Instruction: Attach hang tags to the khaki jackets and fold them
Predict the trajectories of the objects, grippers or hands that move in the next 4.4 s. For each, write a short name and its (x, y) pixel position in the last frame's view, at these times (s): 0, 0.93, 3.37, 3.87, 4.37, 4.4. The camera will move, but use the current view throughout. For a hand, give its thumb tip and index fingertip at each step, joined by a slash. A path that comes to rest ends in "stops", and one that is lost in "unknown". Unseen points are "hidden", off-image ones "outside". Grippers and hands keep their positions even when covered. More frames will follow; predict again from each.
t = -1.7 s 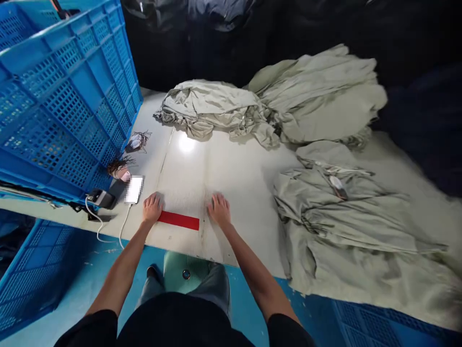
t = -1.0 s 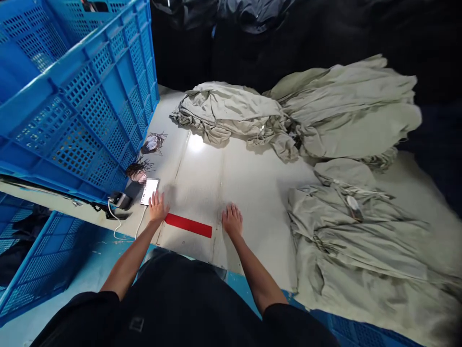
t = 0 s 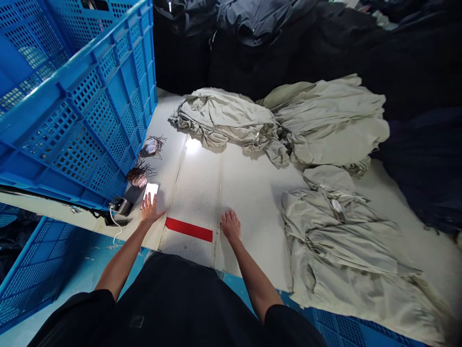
khaki hooded jacket: (227, 117) (227, 117) (234, 121) (226, 141) (218, 178) (219, 179)
left hand: (165, 210)/(155, 194) (191, 190)/(188, 179) (216, 115)/(215, 110) (205, 133)/(204, 132) (190, 192)/(187, 192) (189, 194)/(186, 193)
right hand: (224, 216)/(226, 211) (231, 192)/(228, 194) (266, 106)/(265, 107) (265, 135)/(267, 137) (257, 204)/(265, 201) (257, 205)/(268, 203)

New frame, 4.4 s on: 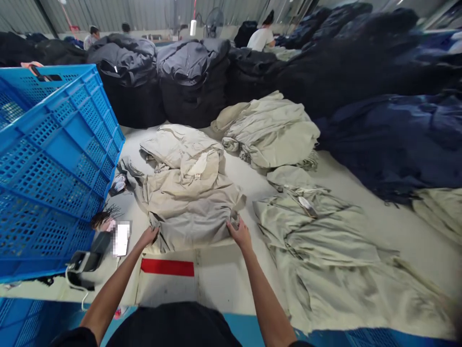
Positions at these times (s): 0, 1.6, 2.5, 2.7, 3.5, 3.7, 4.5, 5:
khaki hooded jacket: (193, 200) (192, 235) (194, 237) (193, 242) (194, 249) (195, 253) (194, 264) (193, 261)
left hand: (159, 227)/(158, 226) (138, 268)/(135, 259) (189, 223)/(189, 214) (188, 224)/(187, 216) (185, 230)/(185, 222) (185, 229)/(185, 221) (184, 238)/(184, 229) (161, 227)/(159, 220)
right hand: (227, 224)/(237, 218) (245, 272)/(246, 267) (233, 196)/(229, 201) (243, 195)/(243, 194) (222, 203)/(225, 201) unknown

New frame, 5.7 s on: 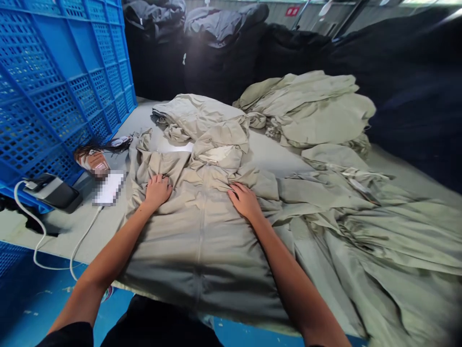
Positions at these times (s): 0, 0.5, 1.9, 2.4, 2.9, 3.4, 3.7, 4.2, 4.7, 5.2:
khaki hooded jacket: (204, 220) (204, 220) (204, 220) (204, 220) (204, 220) (204, 220) (204, 220) (204, 220) (204, 220) (210, 209)
hang tag set with string: hidden hidden (102, 153) (138, 145) (150, 168) (173, 183) (178, 191) (181, 200) (187, 203) (213, 179)
left hand: (170, 185)/(168, 179) (133, 171)/(132, 164) (102, 188)/(93, 169) (105, 184)/(100, 169) (143, 169)/(151, 173) (172, 183)/(171, 187) (178, 191)/(175, 197) (184, 190)/(181, 198) (179, 198)/(179, 193) (208, 169)/(212, 165)
right hand: (230, 191)/(229, 185) (218, 187)/(216, 182) (88, 150)/(101, 142) (134, 143)/(135, 136) (152, 163)/(143, 157) (178, 163)/(171, 163) (186, 173)/(181, 176) (185, 180)/(179, 183) (194, 179)/(189, 184) (220, 159)/(220, 169)

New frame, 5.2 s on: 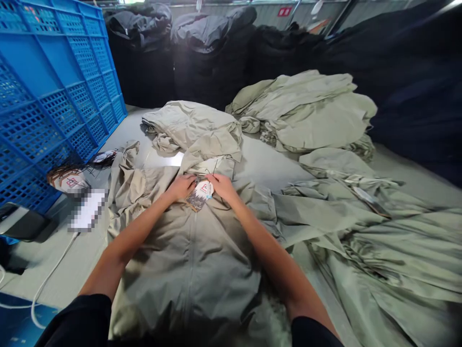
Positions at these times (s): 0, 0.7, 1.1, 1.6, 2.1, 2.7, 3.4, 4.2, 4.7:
khaki hooded jacket: (195, 231) (193, 225) (193, 225) (193, 225) (193, 225) (193, 225) (194, 223) stops
hang tag set with string: (200, 195) (203, 198) (204, 198) (203, 200) (205, 193) (208, 204) (208, 204) (206, 208) (206, 207)
left hand: (195, 184)/(200, 179) (196, 183)/(199, 181) (198, 202)/(208, 186) (196, 206)/(209, 191) (195, 172)/(196, 186) (196, 186)/(202, 183) (194, 177)/(198, 176) (197, 171)/(196, 175) (198, 173)/(198, 174)
right hand: (206, 174)/(207, 184) (205, 180)/(202, 185) (207, 178)/(204, 185) (205, 179)/(206, 189) (208, 177)/(204, 181) (209, 177)/(206, 176) (205, 180)/(205, 185) (203, 183)/(202, 186) (203, 177)/(201, 181)

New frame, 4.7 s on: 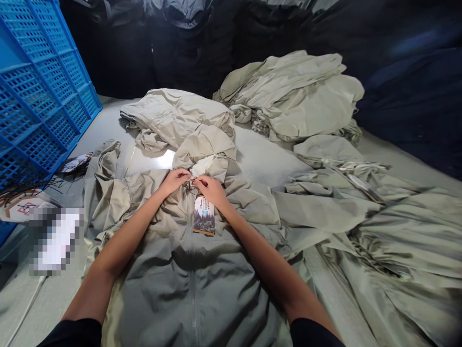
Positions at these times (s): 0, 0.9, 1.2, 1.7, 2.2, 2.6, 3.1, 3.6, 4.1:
right hand: (197, 181)/(195, 185) (202, 185)/(203, 189) (199, 185)/(200, 187) (196, 183)/(197, 188) (195, 181)/(192, 180) (194, 180)/(191, 183) (194, 178)/(189, 179) (195, 177)/(192, 177) (202, 196)/(195, 193)

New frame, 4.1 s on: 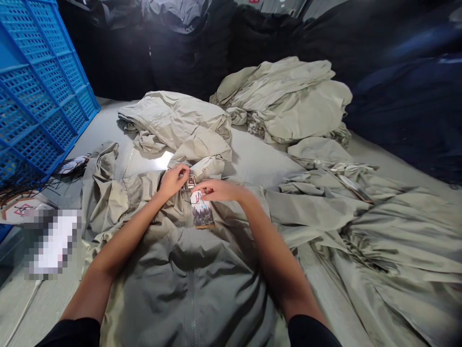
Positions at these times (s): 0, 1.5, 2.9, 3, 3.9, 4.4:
hang tag set with string: (201, 209) (194, 195) (193, 198) (194, 200) (193, 202) (192, 203)
left hand: (188, 172)/(190, 173) (197, 174)/(198, 176) (198, 178)/(198, 180) (198, 178)/(198, 181) stops
right hand: (200, 197)/(193, 194) (201, 167)/(197, 168) (202, 166)/(201, 167) (201, 167)/(201, 170) (202, 168)/(201, 173) (206, 164)/(206, 171)

